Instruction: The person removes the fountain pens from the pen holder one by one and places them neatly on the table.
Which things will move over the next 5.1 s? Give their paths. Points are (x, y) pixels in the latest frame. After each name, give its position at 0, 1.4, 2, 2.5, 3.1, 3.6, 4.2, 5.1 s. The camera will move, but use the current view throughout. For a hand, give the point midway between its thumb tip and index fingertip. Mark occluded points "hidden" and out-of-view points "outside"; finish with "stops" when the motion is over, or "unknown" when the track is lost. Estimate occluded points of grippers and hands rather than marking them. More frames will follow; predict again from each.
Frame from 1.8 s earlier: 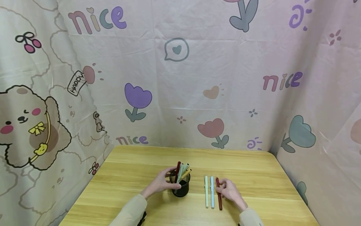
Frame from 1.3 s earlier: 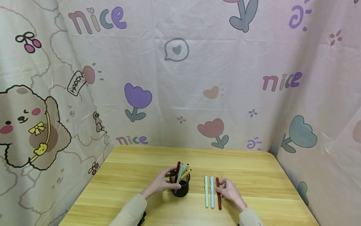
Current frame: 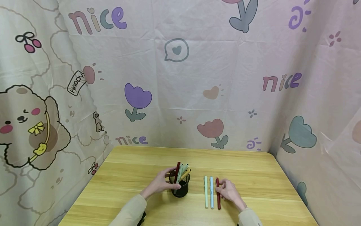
yellow fountain pen: (185, 175) (185, 175) (185, 176) (186, 176) (188, 175) (194, 174) (200, 173) (216, 174)
right hand: (215, 189) (184, 175) (184, 176) (186, 175) (192, 173) (199, 172) (207, 171) (223, 169)

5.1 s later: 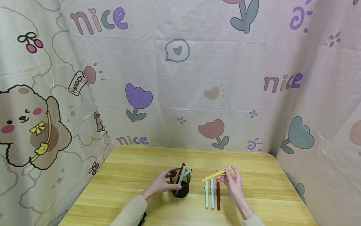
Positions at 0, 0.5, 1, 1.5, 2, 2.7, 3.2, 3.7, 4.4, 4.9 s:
yellow fountain pen: (217, 175) (223, 177) (228, 182) (230, 187) (229, 192) (228, 194) (227, 196) stops
right hand: (223, 170) (223, 174) (227, 174) (227, 179) (226, 187) (224, 192) stops

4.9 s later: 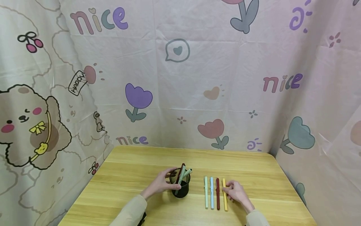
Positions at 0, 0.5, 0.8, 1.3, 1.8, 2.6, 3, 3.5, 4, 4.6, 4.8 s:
pale green fountain pen: (186, 175) (186, 175) (186, 175) (186, 175) (186, 175) (186, 175) (186, 175) (187, 174) (189, 173) (194, 171) (196, 170)
right hand: (222, 191) (222, 191) (222, 190) (220, 182) (200, 176) (185, 174) (184, 175) (186, 173) (191, 171) (197, 168) (199, 167)

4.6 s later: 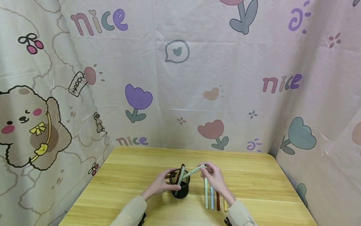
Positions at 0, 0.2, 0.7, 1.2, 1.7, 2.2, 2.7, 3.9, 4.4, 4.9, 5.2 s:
pale green fountain pen: (193, 171) (196, 171) (199, 169) (204, 168) (210, 168) (217, 171) (225, 177) (235, 189) (236, 192) (235, 195) (235, 196)
right hand: (196, 169) (199, 168) (204, 166) (210, 165) (214, 168) (222, 170) (227, 172) (230, 179) (231, 184) (230, 190) (230, 191)

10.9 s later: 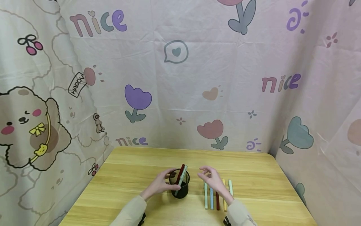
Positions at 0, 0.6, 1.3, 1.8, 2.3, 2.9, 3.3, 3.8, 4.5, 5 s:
pale green fountain pen: (182, 178) (182, 178) (182, 178) (182, 178) (184, 177) (188, 175) (192, 171) (198, 169) (206, 166) (218, 169)
right hand: (196, 174) (184, 171) (181, 170) (181, 171) (184, 170) (189, 169) (193, 166) (203, 164) (211, 166) (224, 166)

